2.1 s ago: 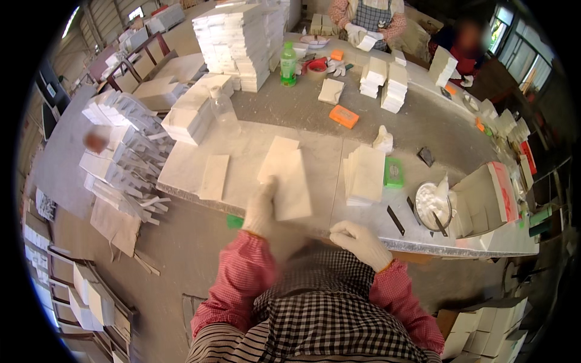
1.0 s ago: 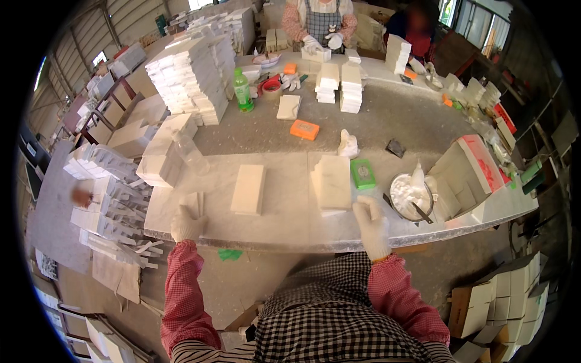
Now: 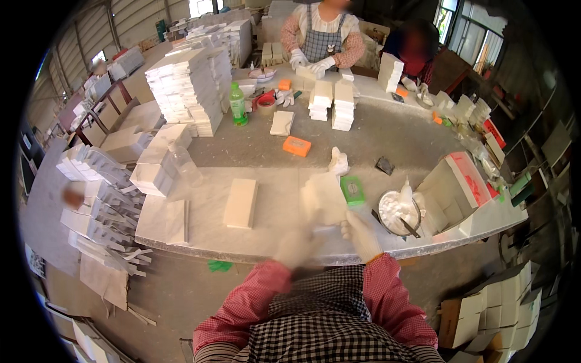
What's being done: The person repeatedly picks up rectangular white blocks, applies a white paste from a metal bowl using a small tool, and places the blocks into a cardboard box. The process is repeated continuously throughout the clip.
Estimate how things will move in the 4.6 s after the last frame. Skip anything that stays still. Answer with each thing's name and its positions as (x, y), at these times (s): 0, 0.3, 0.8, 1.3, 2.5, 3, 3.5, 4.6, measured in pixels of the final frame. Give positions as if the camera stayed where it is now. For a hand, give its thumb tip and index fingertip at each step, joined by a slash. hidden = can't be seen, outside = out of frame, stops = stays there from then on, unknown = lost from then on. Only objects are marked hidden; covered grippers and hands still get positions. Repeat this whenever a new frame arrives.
white marble tile: (327, 198) (335, 195) (317, 208) (311, 219) (244, 199) stops
left hand: (324, 239)/(319, 214) (322, 238)/(322, 220) (319, 234)/(322, 229) (306, 241)/(313, 237) (230, 201)/(224, 210) (232, 204)/(225, 211) (259, 216)/(251, 206) (315, 236)/(317, 227)
right hand: (350, 214)/(343, 214) (352, 213)/(344, 215) (333, 235)/(327, 233) (325, 247)/(319, 246) (327, 249)/(327, 247) (326, 251)/(327, 247) (334, 243)/(330, 245) (348, 220)/(341, 220)

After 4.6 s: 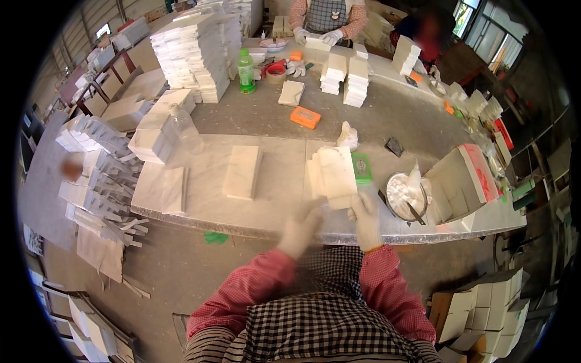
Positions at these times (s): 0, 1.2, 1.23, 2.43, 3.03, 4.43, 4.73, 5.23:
white marble tile: (338, 177) (321, 225) (322, 225) (303, 207) (259, 187) (238, 169) stops
white marble tile: hidden (332, 172) (332, 172) (332, 172) (332, 172) (335, 175) (337, 176) (309, 204)
left hand: (318, 212)/(320, 203) (306, 212)/(311, 213) (307, 213)/(312, 214) (284, 191)/(297, 190) (240, 169)/(251, 171) (321, 212)/(319, 192) (324, 214)/(323, 201) (291, 194)/(305, 195)
right hand: (353, 198)/(346, 197) (341, 205)/(343, 201) (343, 204)/(344, 198) (308, 240)/(327, 205) (339, 223)/(342, 209) (354, 191)/(346, 189) (356, 193)/(346, 195) (326, 232)/(325, 223)

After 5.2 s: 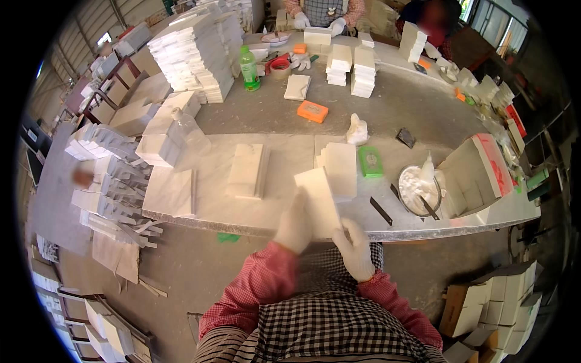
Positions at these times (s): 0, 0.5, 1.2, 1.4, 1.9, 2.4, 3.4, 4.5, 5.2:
white marble tile: (318, 202) (320, 213) (339, 224) (338, 225) (311, 207) (305, 206) (242, 169) (246, 168) (246, 168)
white marble tile: (341, 169) (341, 169) (341, 169) (341, 169) (341, 169) (341, 169) (341, 169) (344, 170) (333, 189)
left hand: (300, 192)/(315, 192) (305, 198)/(317, 198) (331, 217)/(331, 213) (328, 217)/(328, 213) (296, 195)/(306, 195) (289, 191)/(299, 191) (238, 153)/(226, 155) (328, 211)/(329, 192) (309, 192)/(316, 189)
right hand: (336, 230)/(335, 221) (329, 226)/(333, 218) (353, 200)/(350, 192) (349, 202)/(347, 196) (347, 214)/(343, 211) (330, 232)/(328, 229) (341, 223)/(340, 220) (360, 186)/(354, 184) (349, 215)/(343, 212)

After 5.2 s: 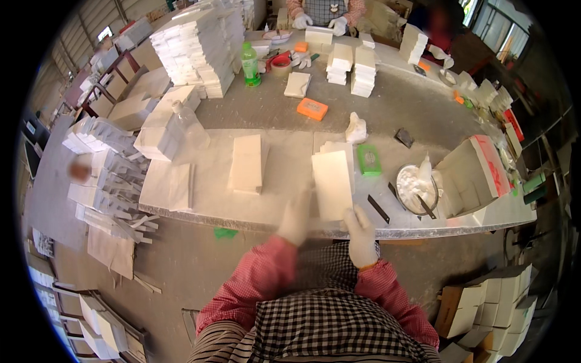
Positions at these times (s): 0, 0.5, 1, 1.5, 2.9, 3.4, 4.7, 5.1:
white marble tile: (332, 185) (317, 208) (327, 222) (320, 207) (248, 158) (244, 161) stops
white marble tile: (343, 148) (343, 148) (343, 148) (343, 148) (343, 148) (343, 148) (331, 186) (332, 205)
left hand: (308, 187)/(315, 186) (295, 188)/(310, 193) (309, 196)/(319, 203) (302, 192)/(311, 195) (242, 142)/(242, 145) (282, 169)/(278, 154) (321, 184)/(326, 179) (320, 209)/(325, 198)
right hand: (347, 212)/(342, 208) (324, 230)/(333, 235) (340, 203)/(340, 195) (317, 233)/(327, 224) (354, 200)/(360, 188) (359, 192)/(358, 185) (346, 209)/(339, 203) (338, 201)/(341, 188)

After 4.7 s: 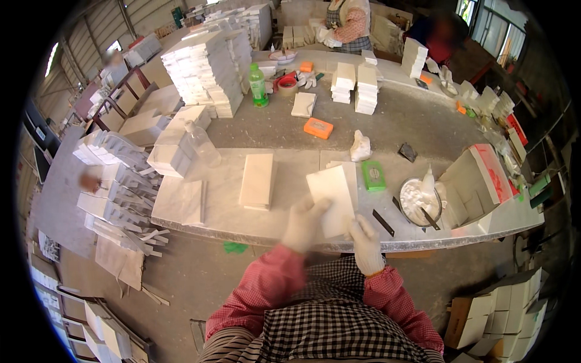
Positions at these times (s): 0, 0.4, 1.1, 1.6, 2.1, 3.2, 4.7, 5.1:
white marble tile: (331, 200) (331, 217) (316, 241) (294, 220) (277, 198) (255, 177) stops
white marble tile: (348, 173) (348, 173) (348, 173) (348, 173) (348, 173) (348, 173) (348, 173) (341, 183)
left hand: (326, 200)/(331, 195) (326, 224)/(331, 213) (321, 219)/(317, 219) (284, 201)/(291, 199) (259, 190)/(266, 187) (248, 162)/(248, 169) (387, 362)/(393, 350) (391, 358)/(400, 344)
right hand: (350, 223)/(344, 218) (343, 216)/(346, 204) (311, 184)/(310, 182) (298, 214)/(301, 185) (324, 215)/(329, 192) (357, 201)/(361, 194) (341, 206)/(355, 188) (326, 204)/(348, 176)

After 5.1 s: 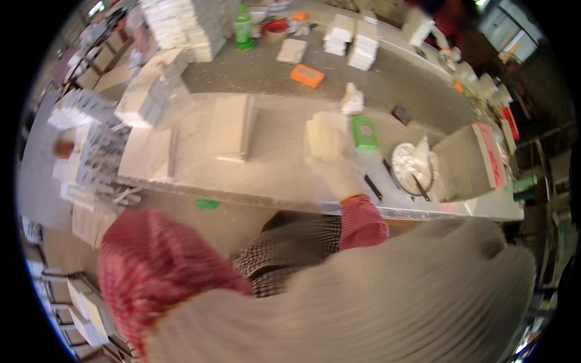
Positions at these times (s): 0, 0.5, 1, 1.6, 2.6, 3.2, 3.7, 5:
white marble tile: (330, 135) (330, 139) (332, 140) (314, 159) (309, 176) (299, 177) (290, 181) (229, 117)
left hand: (390, 350)/(398, 333) (403, 344)/(414, 321) (305, 162)/(308, 152) (340, 199)/(306, 147) (291, 173)/(275, 138) (284, 167)/(295, 164) (277, 166)/(296, 165) (219, 96)/(222, 102)
right hand: (309, 159)/(336, 130) (326, 147)/(338, 133) (347, 146)/(341, 148) (338, 163)/(318, 162) (333, 185)/(324, 181) (320, 191)/(317, 186) (317, 188)/(308, 186) (347, 168)/(349, 160)

